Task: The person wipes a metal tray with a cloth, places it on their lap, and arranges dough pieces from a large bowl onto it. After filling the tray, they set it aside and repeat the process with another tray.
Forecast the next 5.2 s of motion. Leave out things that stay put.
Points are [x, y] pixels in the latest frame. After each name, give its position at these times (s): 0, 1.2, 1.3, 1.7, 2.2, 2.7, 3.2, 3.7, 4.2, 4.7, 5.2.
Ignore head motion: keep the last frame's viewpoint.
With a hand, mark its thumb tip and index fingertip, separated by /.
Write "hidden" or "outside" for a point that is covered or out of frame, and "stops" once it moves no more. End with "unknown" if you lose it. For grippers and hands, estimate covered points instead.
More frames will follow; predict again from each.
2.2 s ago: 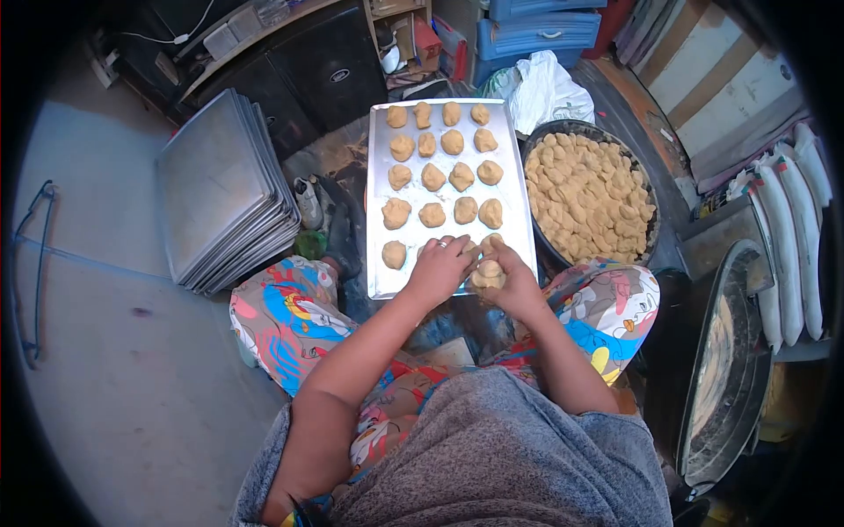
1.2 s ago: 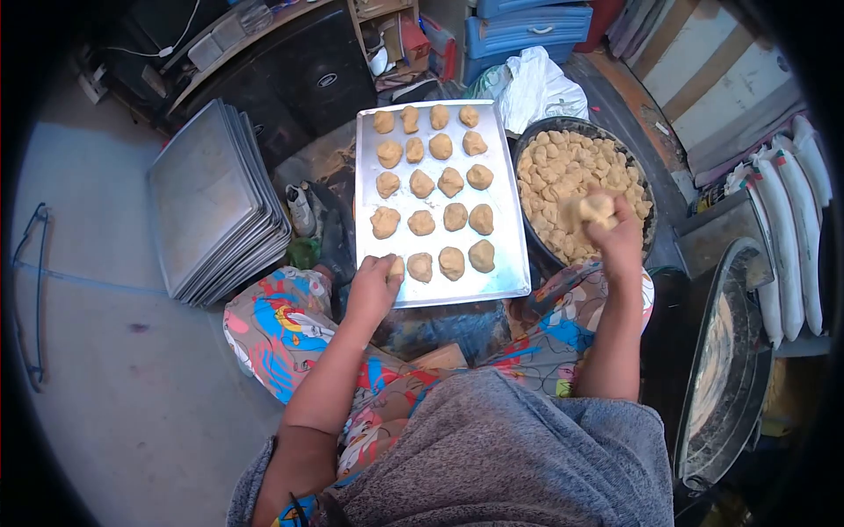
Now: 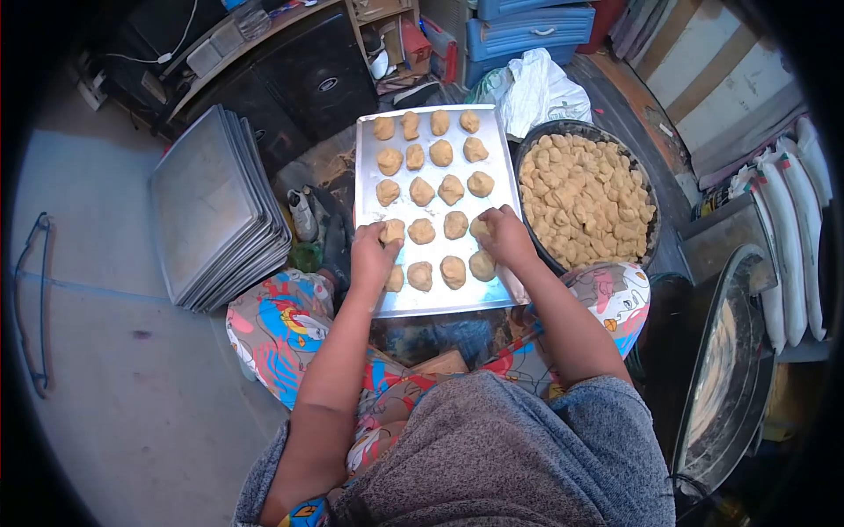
metal baking tray: [203, 199] [203, 199] [203, 199] [203, 199] [203, 199] [203, 199] [203, 199] [203, 199] [199, 199] [196, 204] [289, 206]
dough piece: [393, 278] hidden hidden hidden hidden [391, 275] [384, 282] [376, 290] stops
left hand: [400, 243]/[383, 225] [430, 216]/[427, 200] [436, 210]/[433, 194] [438, 208]/[436, 195] [432, 249]/[411, 216] [403, 285]/[395, 269] [398, 251]/[389, 234] [277, 212]/[250, 193] [261, 230]/[244, 208] [248, 235]/[235, 213] [254, 283]/[214, 266]
right hand: [484, 242]/[484, 221] [484, 210]/[473, 188] [484, 208]/[474, 186] [478, 206]/[470, 181] [441, 230]/[443, 191] [482, 278]/[480, 265] [451, 279]/[444, 269] [366, 278]/[347, 230] [324, 289]/[311, 257] [290, 228]/[299, 219] [347, 212]/[350, 200]

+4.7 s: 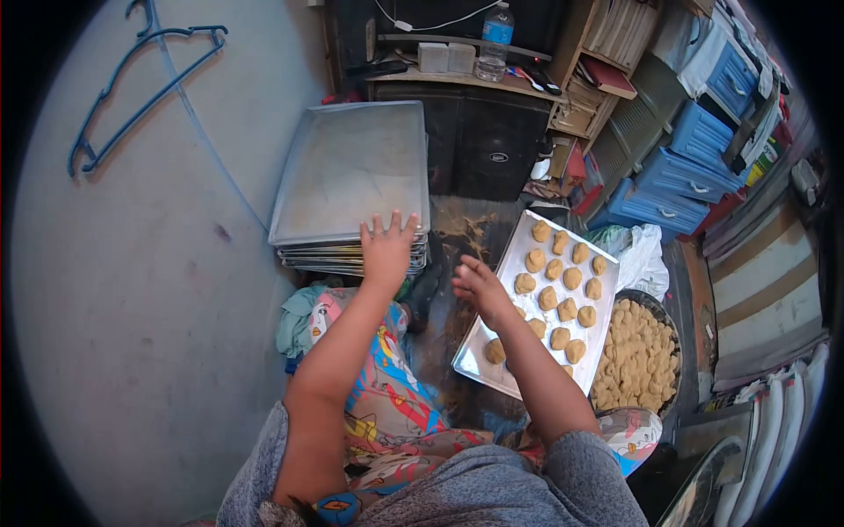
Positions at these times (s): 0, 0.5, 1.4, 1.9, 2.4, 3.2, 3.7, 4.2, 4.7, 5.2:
metal baking tray: [353, 171] [456, 244] [540, 314] [541, 312] [538, 304] stops
left hand: [408, 240]/[411, 214] [422, 291]/[399, 251] [479, 310]/[478, 292] [485, 307]/[480, 288] [591, 270]/[584, 230] [647, 328]/[645, 308] [623, 366]/[635, 339] [619, 367]/[635, 340] [611, 374]/[630, 352] [616, 363]/[630, 353]
right hand: [463, 266]/[460, 261] [530, 290]/[524, 279] [589, 368]/[595, 365] [586, 369]/[601, 362] [614, 273]/[651, 257] [646, 364]/[662, 340] [621, 378]/[642, 356] [620, 380]/[640, 360] [613, 390]/[632, 366] [624, 380]/[628, 366]

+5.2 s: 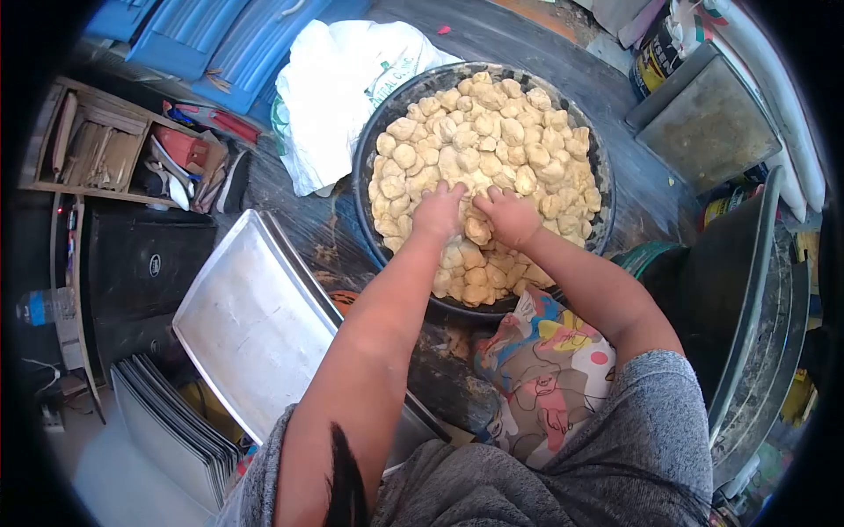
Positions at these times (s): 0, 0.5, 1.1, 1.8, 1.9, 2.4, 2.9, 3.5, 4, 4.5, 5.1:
heap of dough pieces: [475, 221] [409, 188] [286, 404] stops
left hand: [457, 229]/[460, 191] [392, 238]/[353, 166] [283, 423]/[242, 398] [328, 397]/[295, 364] [378, 363]/[344, 322] [471, 317]/[456, 277] [492, 316]/[476, 282] [491, 335]/[477, 297] [669, 452]/[673, 409] [663, 498]/[670, 477] outside/[524, 490]
right hand: [496, 227]/[478, 206] [471, 224]/[432, 182] [316, 420]/[274, 393] [342, 392]/[313, 368] [376, 327]/[354, 290] [557, 180]/[549, 171] [538, 191]/[534, 183] [519, 170]/[526, 163] unknown

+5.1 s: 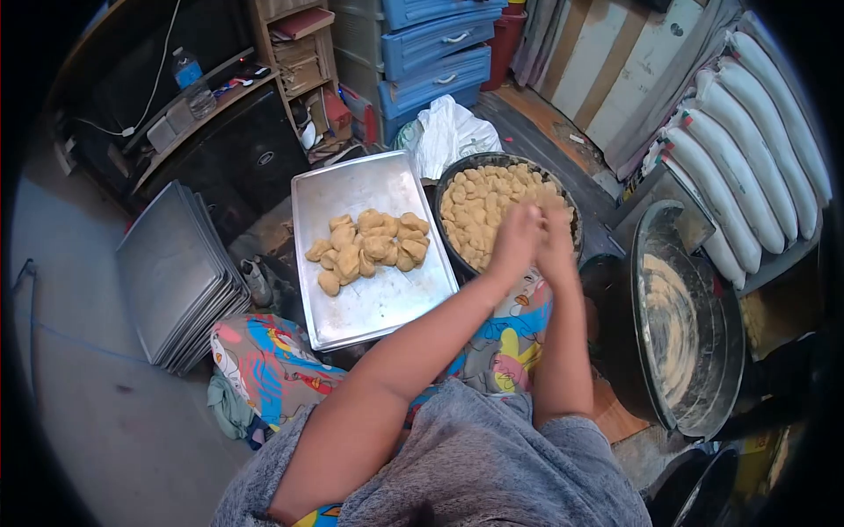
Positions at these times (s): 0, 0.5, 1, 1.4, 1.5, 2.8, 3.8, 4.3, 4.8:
dough piece: hidden hidden hidden hidden hidden [331, 222] [315, 211] [311, 190] [310, 184]
dough piece: hidden hidden hidden hidden hidden hidden [375, 199] [336, 183] [336, 180]
left hand: [537, 210]/[537, 205] [416, 212]/[393, 189] [462, 252]/[454, 226] [465, 256]/[457, 230] [465, 256]/[456, 231] [330, 223]/[331, 213] [318, 216]/[312, 203] [310, 189]/[305, 185] [312, 189]/[306, 186]
right hand: [528, 229]/[539, 197] [464, 200]/[468, 191] [488, 214]/[491, 205] [488, 211]/[491, 207] [488, 211]/[490, 208] [388, 207]/[381, 195] [380, 196]/[374, 190] [340, 179]/[338, 174] [370, 190]/[364, 180]

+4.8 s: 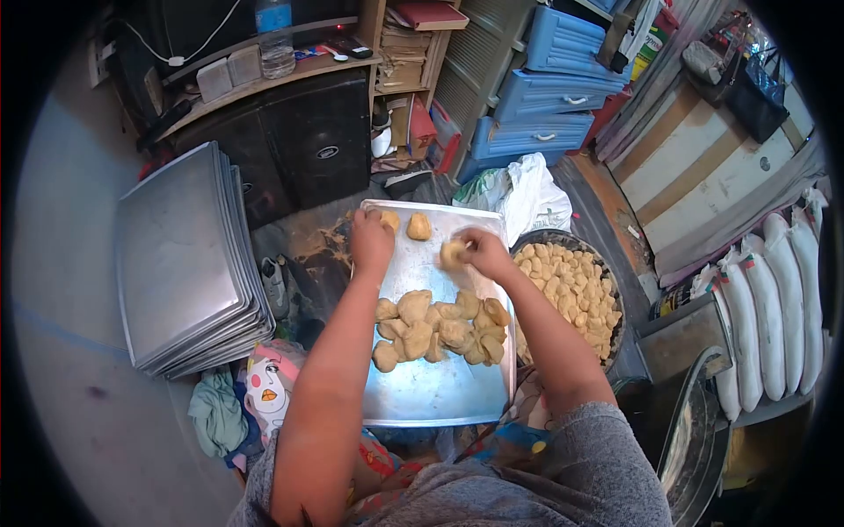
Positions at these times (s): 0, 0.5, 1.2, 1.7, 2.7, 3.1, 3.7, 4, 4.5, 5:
dough piece: [454, 253] [454, 226] stops
dough piece: hidden [466, 251] [478, 231] stops
dough piece: hidden hidden hidden hidden [419, 300] [390, 257] [383, 249] [384, 250] stops
dough piece: hidden hidden hidden hidden hidden [393, 277] [399, 268] [398, 267] [411, 272] [419, 257]
dough piece: hidden hidden hidden hidden hidden [430, 263] [423, 258] [421, 257] [435, 256] [448, 256]
left hand: [387, 226]/[381, 219] [436, 254]/[439, 233] [426, 245]/[426, 231] [409, 236]/[414, 208] [420, 308]/[418, 295] [386, 258]/[389, 248] [386, 252]/[384, 247] [385, 255]/[387, 250] [410, 276]/[411, 260] [388, 261]/[391, 253]
right hand: [459, 256]/[454, 241] [463, 267]/[456, 241] [483, 241]/[479, 226] [463, 247]/[460, 228] [469, 250]/[462, 232] [436, 270]/[435, 254] [449, 245]/[445, 229] [423, 270]/[418, 250] [414, 287]/[407, 257] [445, 274]/[450, 240]

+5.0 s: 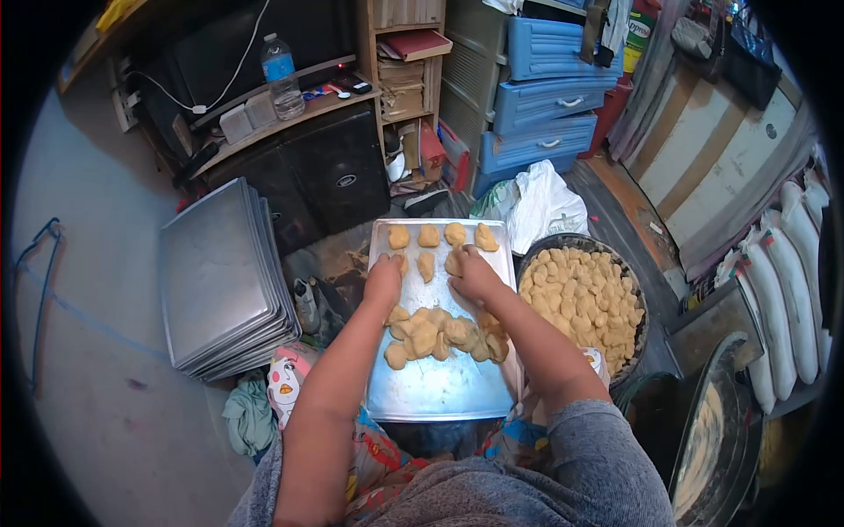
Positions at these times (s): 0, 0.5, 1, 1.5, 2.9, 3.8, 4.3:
dough piece: hidden hidden hidden [397, 348] [392, 299] stops
left hand: [398, 271]/[400, 264] [454, 289]/[458, 269] [444, 294]/[444, 274] [411, 345]/[410, 339] [431, 308]/[436, 299] [429, 333]/[424, 322] [397, 364]/[397, 352]
right hand: [451, 280]/[454, 249] [495, 273]/[495, 260] [482, 267]/[486, 262] [444, 351]/[435, 334] [455, 320]/[454, 308] [488, 309]/[495, 295] [486, 338]/[493, 325]

